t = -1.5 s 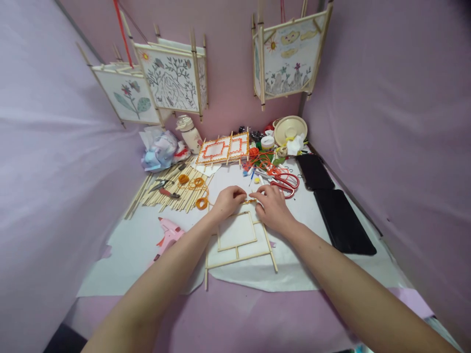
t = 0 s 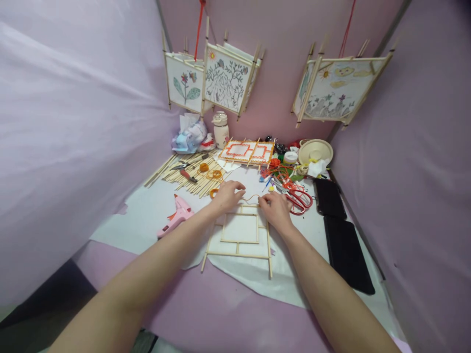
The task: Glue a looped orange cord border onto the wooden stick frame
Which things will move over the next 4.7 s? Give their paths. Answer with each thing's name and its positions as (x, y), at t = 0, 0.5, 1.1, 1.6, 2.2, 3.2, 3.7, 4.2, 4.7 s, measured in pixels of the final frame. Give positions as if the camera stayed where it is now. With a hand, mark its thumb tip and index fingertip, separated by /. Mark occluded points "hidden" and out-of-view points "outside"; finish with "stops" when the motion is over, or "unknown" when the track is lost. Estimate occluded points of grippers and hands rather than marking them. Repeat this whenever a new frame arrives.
pink hot glue gun: (180, 212) (180, 212) (180, 212) (180, 212) (170, 206) (235, 201) stops
orange cord: (250, 197) (259, 196) (263, 193) (245, 194) stops
left hand: (244, 192)/(245, 191) (255, 193)/(258, 194) (260, 194)/(265, 195) (214, 210)/(214, 195) (172, 209)/(178, 211) (241, 204)/(239, 213) stops
right hand: (261, 198)/(259, 203) (263, 198)/(261, 202) (263, 195)/(261, 198) (269, 199)/(265, 201) (267, 199)/(264, 202) (272, 196)/(267, 198) stops

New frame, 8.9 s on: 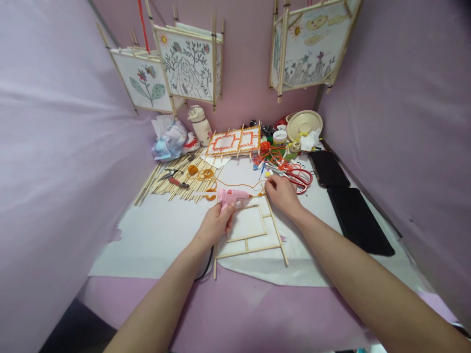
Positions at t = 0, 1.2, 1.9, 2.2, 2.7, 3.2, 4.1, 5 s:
pink hot glue gun: (229, 198) (166, 228) stops
orange cord: (244, 185) (243, 186) (256, 186) stops
left hand: (235, 203)/(233, 215) (174, 233)/(161, 231) (259, 189)/(258, 190) (256, 188)/(256, 168) (259, 191)/(258, 169) (258, 192)/(257, 168) (257, 191)/(258, 170) (254, 188)/(257, 169)
right hand: (269, 183)/(266, 187) (265, 183)/(262, 186) (260, 182)/(258, 186) (260, 182)/(259, 186) (262, 182)/(259, 185) (268, 202)/(259, 198) (266, 205)/(258, 202) (265, 205)/(259, 202)

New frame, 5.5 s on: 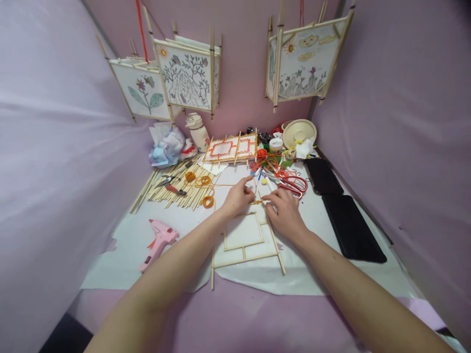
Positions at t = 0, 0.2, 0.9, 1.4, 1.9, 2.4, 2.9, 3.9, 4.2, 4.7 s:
orange cord: (255, 190) (253, 190) (251, 187) (244, 186) (244, 188) (243, 187) (243, 187) (242, 187) (253, 194) (249, 189)
left hand: (253, 197)/(254, 178) (252, 198)/(251, 179) (254, 200)/(249, 181) (243, 202)/(253, 197) (243, 204)/(255, 198) (244, 204)/(254, 201) (244, 204)/(255, 201) (251, 199)/(253, 192) (254, 197)/(253, 187) (248, 195)/(250, 186)
right hand: (269, 203)/(262, 200) (268, 203)/(260, 201) (255, 193)/(255, 197) (258, 198)/(255, 200) (259, 201)/(255, 202) (260, 205)/(257, 205) (261, 206)/(259, 208) (259, 204)/(258, 207) (256, 205)/(255, 207) (258, 207)/(253, 206)

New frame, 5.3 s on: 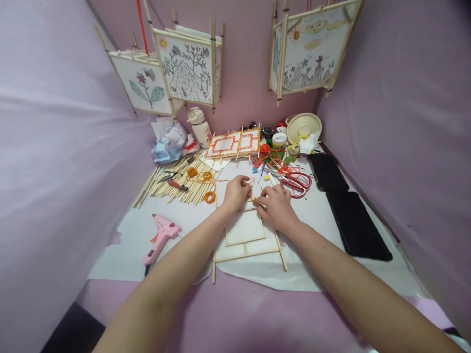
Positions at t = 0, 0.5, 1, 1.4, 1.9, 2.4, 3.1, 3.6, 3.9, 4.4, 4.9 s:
left hand: (249, 188)/(251, 180) (250, 187)/(252, 179) (246, 190)/(246, 183) (247, 195)/(249, 185) (248, 195)/(249, 183) (250, 197)/(248, 183) (252, 197)/(251, 183) (251, 194)/(254, 183) (250, 193)/(255, 184) (242, 185)/(247, 183) (249, 202)/(257, 197)
right hand: (259, 206)/(254, 206) (259, 205)/(254, 206) (262, 202)/(254, 196) (260, 201)/(254, 193) (259, 203)/(255, 204) (258, 204)/(254, 206) (258, 204)/(254, 206) (258, 205)/(253, 206) (258, 205)/(255, 207) (265, 198)/(258, 195) (265, 200)/(259, 197)

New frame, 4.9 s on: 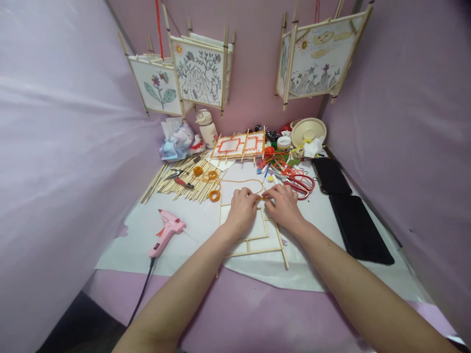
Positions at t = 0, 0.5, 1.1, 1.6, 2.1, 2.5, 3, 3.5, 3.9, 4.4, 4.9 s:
orange cord: (252, 180) (250, 181) (244, 181) stops
left hand: (254, 202)/(261, 197) (248, 215)/(253, 207) (246, 240)/(252, 230) (245, 241)/(253, 233) stops
right hand: (269, 200)/(263, 197) (261, 197)/(258, 199) (257, 195)/(255, 197) (257, 196)/(255, 194) (260, 195)/(259, 194) (264, 192)/(264, 194) (265, 193)/(264, 194) (260, 197)/(258, 200) (257, 197)/(255, 198) (258, 198)/(255, 198) (267, 187)/(267, 187)

